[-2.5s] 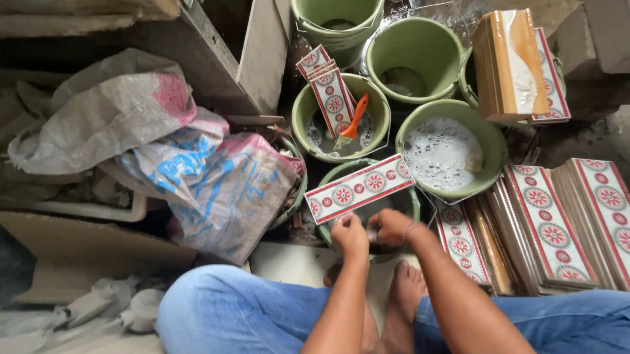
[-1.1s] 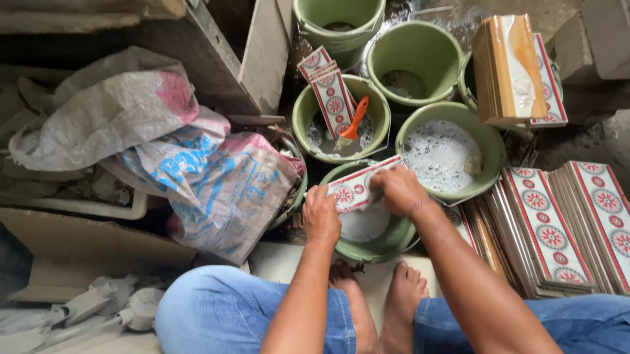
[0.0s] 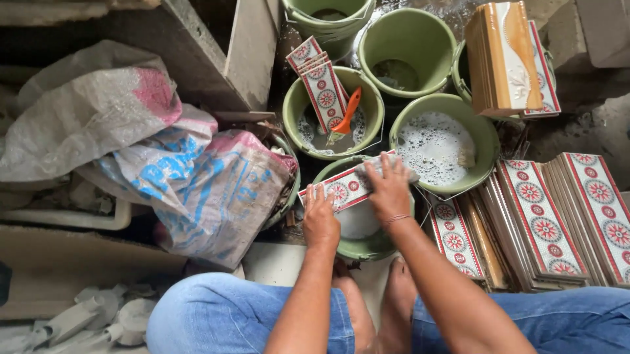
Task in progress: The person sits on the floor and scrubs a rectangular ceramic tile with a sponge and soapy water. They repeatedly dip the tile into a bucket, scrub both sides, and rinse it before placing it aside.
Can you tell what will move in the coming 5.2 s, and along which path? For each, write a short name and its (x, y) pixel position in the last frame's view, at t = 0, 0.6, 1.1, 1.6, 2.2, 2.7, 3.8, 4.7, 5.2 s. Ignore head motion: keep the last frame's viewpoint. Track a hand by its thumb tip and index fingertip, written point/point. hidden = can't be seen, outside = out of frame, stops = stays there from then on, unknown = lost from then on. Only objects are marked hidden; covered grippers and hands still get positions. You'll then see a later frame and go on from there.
grey scrubbing sponge: (370, 170) (363, 174) (385, 162) (357, 170) (394, 164) (363, 171) (387, 156) (348, 180) (337, 197)
right hand: (377, 195)/(362, 167) (367, 188)/(362, 168) (367, 176)/(372, 154) (346, 185)/(344, 165) (359, 177)/(384, 152) (338, 195)/(350, 163) (352, 168)/(382, 144) (329, 197)/(337, 175) (345, 210)/(333, 198)

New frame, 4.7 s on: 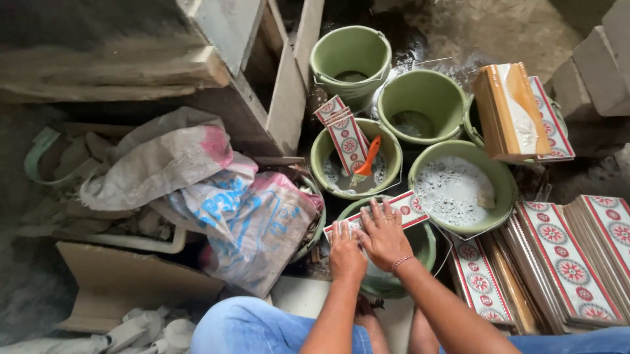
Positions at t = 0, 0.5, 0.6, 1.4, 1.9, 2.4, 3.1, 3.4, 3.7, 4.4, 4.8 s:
red and white patterned ceramic tile: (376, 219) (377, 221) (375, 223) (373, 225) (376, 222) (375, 222) (377, 226) (372, 222) (376, 222) (356, 204) (366, 226)
grey scrubbing sponge: (372, 215) (363, 232) (389, 218) (396, 208) (365, 229) (382, 223) (389, 227) (394, 234) (411, 242) (430, 231) (447, 235)
left hand: (359, 246)/(355, 231) (349, 245)/(350, 236) (346, 247)/(350, 237) (337, 253)/(348, 238) (339, 253)/(349, 239) (339, 255)/(350, 239) (352, 247)/(342, 229) (366, 237)/(361, 210) (370, 237)/(361, 202) (355, 223)/(347, 215) (380, 234)/(365, 236)
right hand: (355, 231)/(362, 211) (371, 244)/(358, 232) (389, 231)/(381, 215) (384, 220)/(390, 202) (356, 247)/(352, 226) (374, 244)/(370, 223) (389, 244)/(375, 235) (401, 249)/(389, 227) (409, 256)/(403, 231) (427, 238)/(429, 225) (439, 239)/(450, 225)

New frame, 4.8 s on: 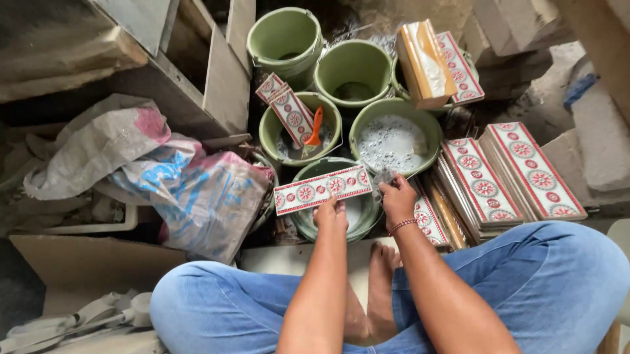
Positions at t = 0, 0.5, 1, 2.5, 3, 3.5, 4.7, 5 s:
grey scrubbing sponge: (385, 180) (378, 184) (381, 180) (339, 175) (336, 173) (320, 176) (353, 181) (356, 180)
left hand: (334, 194)/(323, 200) (341, 198)/(346, 202) (330, 202)/(325, 203) (299, 212)/(302, 208) stops
right hand: (379, 184)/(387, 171) (375, 184)/(383, 172) (377, 180)/(382, 171) (331, 188)/(333, 170) (323, 187)/(329, 169) (309, 195)/(310, 178) (329, 200)/(343, 176) (336, 198)/(351, 177)

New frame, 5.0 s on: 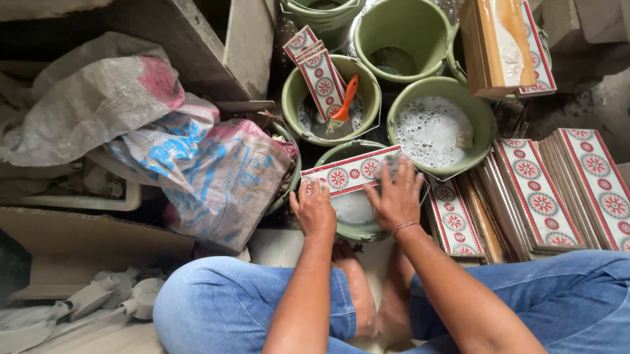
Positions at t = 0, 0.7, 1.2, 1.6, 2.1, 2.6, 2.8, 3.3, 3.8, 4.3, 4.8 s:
grey scrubbing sponge: (390, 168) (370, 171) (393, 156) (383, 154) (356, 169) (375, 174) (383, 158) (370, 166) (365, 178) (378, 163) (346, 170)
left hand: (322, 197)/(326, 187) (321, 199)/(326, 188) (323, 197)/(327, 190) (322, 197)/(326, 189) (321, 199)/(326, 189) (344, 192)/(338, 181) (345, 199)/(341, 187) (347, 198)/(342, 187) (341, 200)/(343, 189) (322, 194)/(327, 197) (319, 194)/(325, 190)
right hand: (364, 186)/(383, 164) (355, 195)/(357, 171) (375, 169)/(386, 150) (363, 170)/(379, 149) (335, 196)/(344, 171) (356, 195)/(369, 168) (361, 170)/(378, 150) (358, 185)/(359, 166) (364, 195)/(355, 182) (372, 174)/(373, 154) (327, 191)/(337, 168)

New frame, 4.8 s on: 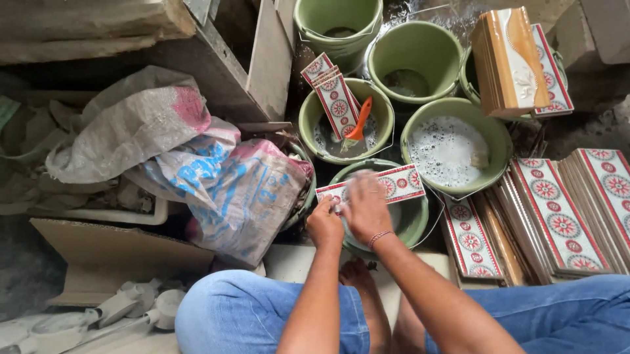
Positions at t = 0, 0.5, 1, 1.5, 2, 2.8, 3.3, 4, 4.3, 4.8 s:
grey scrubbing sponge: (358, 183) (360, 181) (376, 191) (357, 203) (344, 195) (377, 187) (347, 198) (419, 180) (410, 183) (424, 164)
left hand: (332, 206)/(338, 203) (325, 205)/(331, 201) (332, 210)/(334, 199) (330, 211)/(335, 200) (330, 207)/(336, 202) (330, 208)/(336, 202) (330, 207)/(335, 202) (325, 207)/(313, 200) (328, 210)/(308, 204) (336, 194)/(325, 189)
right hand: (339, 204)/(349, 182) (354, 199)/(351, 181) (359, 212)/(364, 191) (343, 223)/(345, 206) (340, 212)/(334, 200) (381, 201)/(367, 191) (351, 213)/(339, 199) (422, 179)/(426, 166) (409, 190)/(410, 174) (422, 169)/(424, 154)

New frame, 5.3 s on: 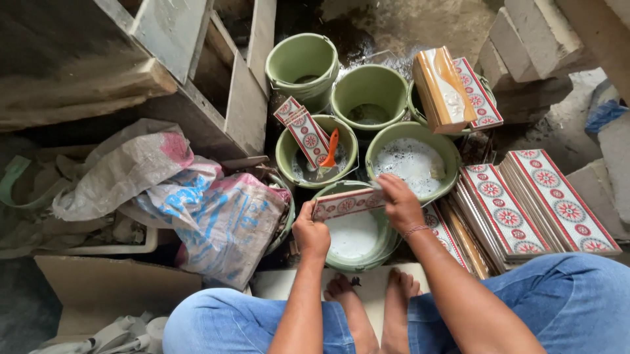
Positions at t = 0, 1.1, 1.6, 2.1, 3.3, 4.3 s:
red and white patterned ceramic tile: (351, 204) (352, 206) (357, 216) (350, 220) (343, 201) (348, 187)
grey scrubbing sponge: (381, 185) (392, 186) (397, 198) (369, 194) (373, 178) (336, 197)
left hand: (320, 211)/(321, 203) (320, 215)/(321, 209) (325, 222)/(329, 219) (314, 218)/(310, 218) (312, 212)/(312, 204) (309, 215)/(305, 207)
right hand: (386, 194)/(376, 180) (399, 193)/(389, 180) (394, 194)/(394, 192) (374, 183)/(369, 180) (362, 185)/(373, 174) (338, 191)/(333, 188)

